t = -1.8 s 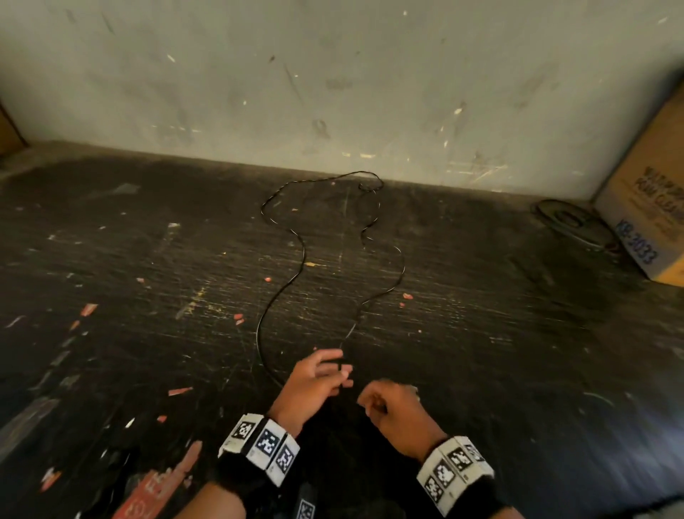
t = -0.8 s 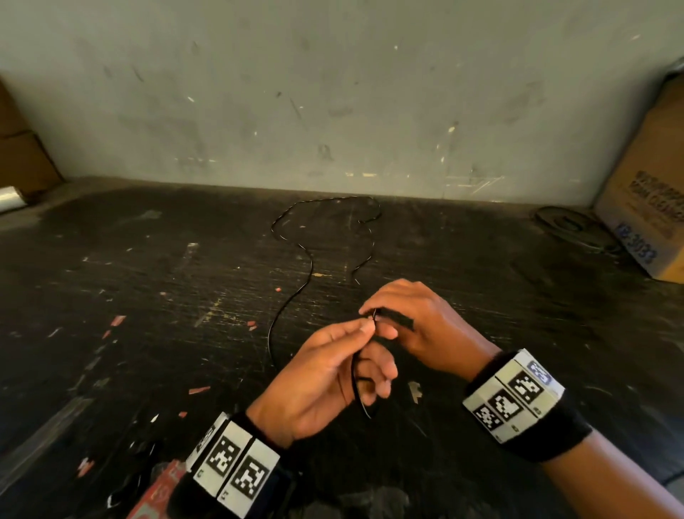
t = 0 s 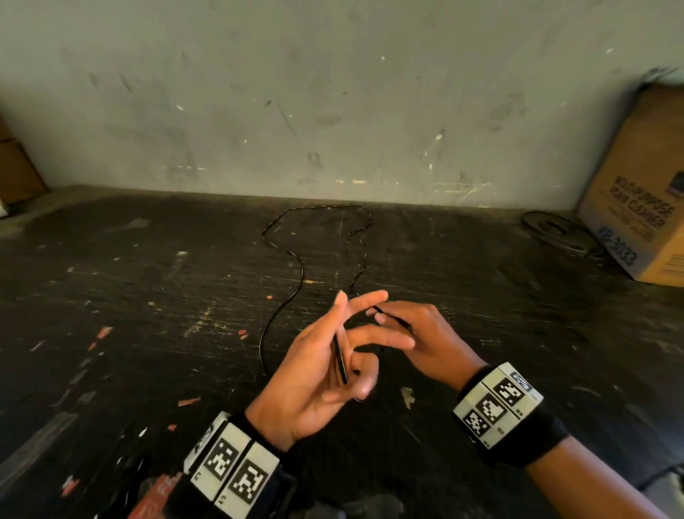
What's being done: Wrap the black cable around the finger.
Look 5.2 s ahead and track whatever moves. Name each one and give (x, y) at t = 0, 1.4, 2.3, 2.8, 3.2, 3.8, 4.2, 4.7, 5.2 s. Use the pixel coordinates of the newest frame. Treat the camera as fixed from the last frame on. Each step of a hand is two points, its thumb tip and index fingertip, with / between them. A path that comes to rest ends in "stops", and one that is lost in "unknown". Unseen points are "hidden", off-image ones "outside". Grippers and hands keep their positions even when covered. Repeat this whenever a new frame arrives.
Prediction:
black cable: (303, 268) (299, 278) (322, 328) (357, 333) (300, 301) (346, 351) (304, 294) (316, 310) (316, 304)
left hand: (342, 297)/(386, 295) (345, 327)/(363, 291) (343, 346)/(337, 298) (360, 377)/(386, 329) (304, 262)/(286, 221) (355, 374)/(380, 331) (319, 269)/(310, 213) (336, 319)/(348, 278) (341, 318)/(370, 260)
right hand: (378, 321)/(367, 327) (392, 316)/(390, 330) (349, 405)/(356, 408) (367, 286)/(370, 288) (303, 406)/(307, 416) (363, 279)/(372, 274) (324, 361)/(321, 368) (338, 336)/(351, 338) (342, 299)/(353, 331)

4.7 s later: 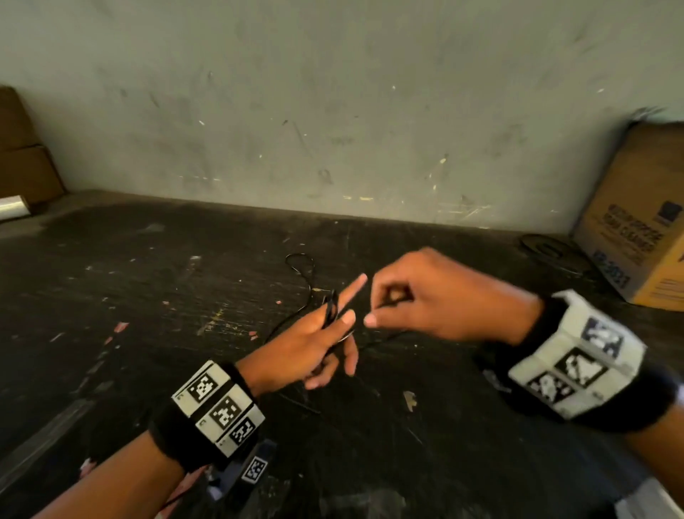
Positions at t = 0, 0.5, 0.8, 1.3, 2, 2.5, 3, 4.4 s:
black cable: (330, 308) (330, 303) (315, 283) (349, 352) (337, 284) (369, 314) (358, 296) (358, 273)
left hand: (355, 309)/(365, 276) (365, 302)/(389, 256) (334, 239)/(328, 202) (356, 311)/(406, 321) (359, 247)/(346, 209) (392, 301)/(403, 310) (393, 252)/(419, 211) (374, 215)/(388, 180)
right hand: (360, 320)/(371, 323) (361, 292)/(369, 322) (319, 372)/(332, 386) (398, 278)/(418, 278) (348, 384)/(341, 382) (413, 293)/(393, 288) (402, 273)/(400, 292) (379, 306)/(370, 310)

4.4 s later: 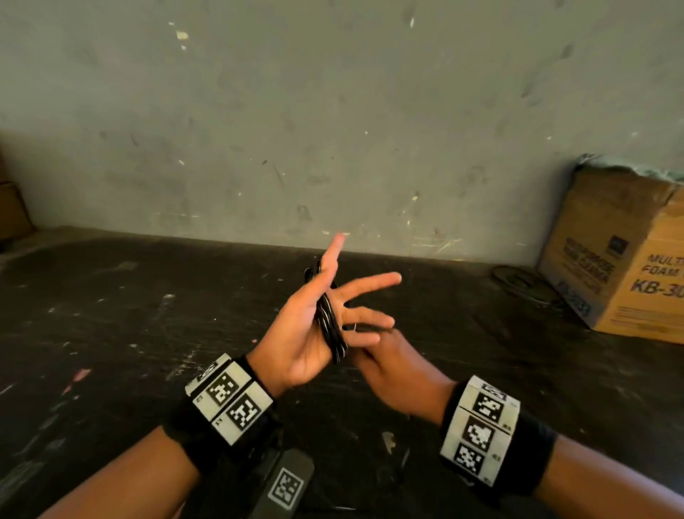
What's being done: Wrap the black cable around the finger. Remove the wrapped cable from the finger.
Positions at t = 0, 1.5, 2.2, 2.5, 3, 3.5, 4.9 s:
black cable: (327, 316) (317, 285) (324, 334) (312, 293) (321, 354) (306, 309) (47, 514)
left hand: (339, 262)/(352, 227) (329, 232)/(327, 197) (358, 331)/(385, 288) (344, 261)/(345, 215) (341, 318)/(388, 346) (318, 291)/(333, 330) (25, 492)/(36, 491)
right hand: (349, 347)/(341, 352) (322, 358)/(322, 372) (362, 283)/(370, 297) (318, 364)/(318, 380) (348, 311)/(356, 312) (351, 281)/(314, 293) (55, 483)/(67, 476)

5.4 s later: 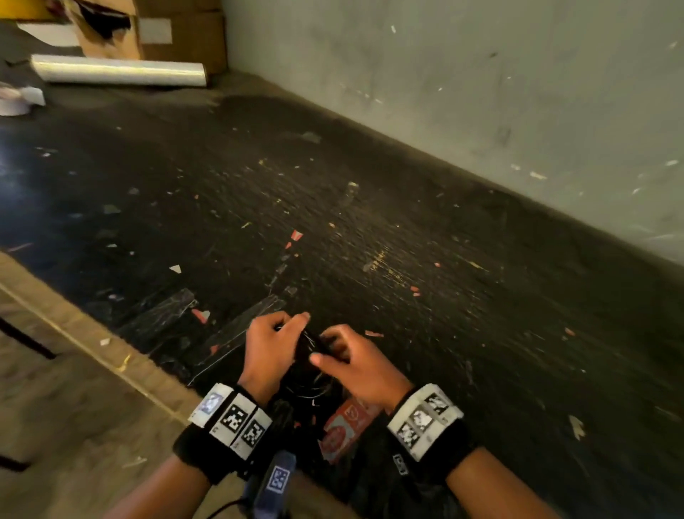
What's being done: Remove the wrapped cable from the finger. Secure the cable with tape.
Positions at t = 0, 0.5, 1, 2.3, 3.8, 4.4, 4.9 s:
black cable: (310, 369) (252, 382) (357, 373) (496, 321) (521, 347) stops
black tape strip: hidden (334, 368) (384, 335) (526, 320) (545, 307) (550, 317) (539, 324)
left hand: (307, 311)/(305, 335) (259, 333)/(257, 349) (378, 328)/(373, 343) (493, 259)/(495, 281) (522, 303)/(520, 317) (537, 316)/(534, 320) (535, 321)/(541, 321)
right hand: (314, 353)/(318, 342) (331, 373)/(325, 361) (380, 340)/(376, 338) (509, 319)/(518, 318) (537, 313)/(539, 316) (540, 329)/(550, 332) (538, 331)/(539, 321)

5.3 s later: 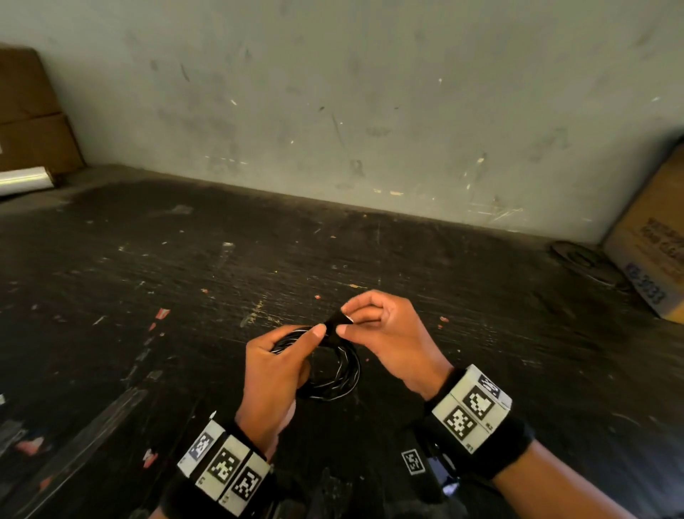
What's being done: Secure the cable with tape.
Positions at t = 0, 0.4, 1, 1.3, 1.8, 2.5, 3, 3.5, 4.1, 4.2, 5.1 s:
black cable: (324, 364) (322, 373) (317, 378) (318, 378) (311, 355) (111, 467) (127, 514) (251, 453) (309, 391) (307, 386) (303, 373)
black tape strip: (337, 322) (335, 335) (337, 346) (338, 348) (343, 353) hidden hidden hidden (315, 432) (317, 427) (296, 416)
black tape strip: hidden hidden hidden hidden hidden hidden (182, 460) (267, 383) (337, 332) (329, 361) (314, 337)
left hand: (320, 329)/(324, 330) (327, 325)/(322, 338) (331, 329)/(326, 341) (328, 328)/(321, 331) (301, 337)/(301, 339) (82, 442)/(103, 447) (112, 454)/(124, 472) (246, 397)/(249, 421) (303, 331)/(312, 355) (305, 330)/(313, 349) (296, 316)/(293, 326)
right hand: (339, 330)/(340, 309) (339, 332)/(330, 327) (339, 346)/(337, 346) (345, 344)/(337, 308) (353, 350)/(350, 337) (212, 442)/(209, 446) (182, 465)/(178, 461) (268, 379)/(262, 378) (336, 355)/(332, 326) (325, 381)/(317, 346) (313, 357)/(305, 352)

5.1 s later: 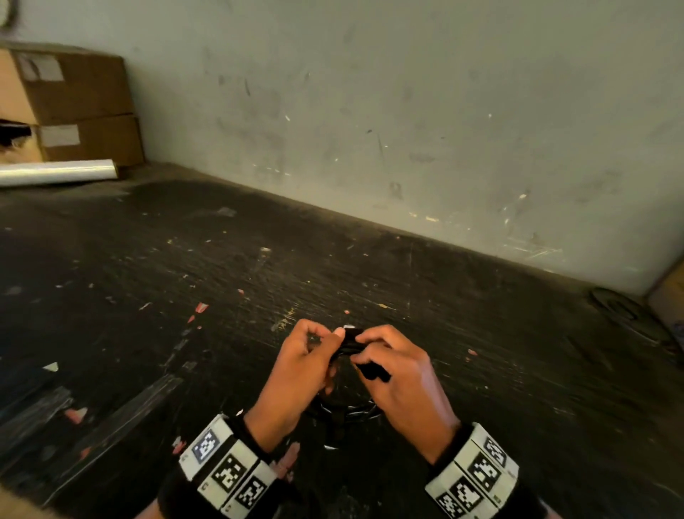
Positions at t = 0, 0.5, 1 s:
black cable: (344, 385) (352, 391) (376, 422)
black tape strip: (333, 426) (334, 433) (340, 452)
black tape strip: (358, 351) (364, 352) (398, 379)
left hand: (342, 328)/(337, 338) (353, 340)/(363, 360) (387, 374)/(393, 391)
right hand: (356, 371)/(349, 365) (368, 374)/(357, 363) (393, 390)/(395, 378)

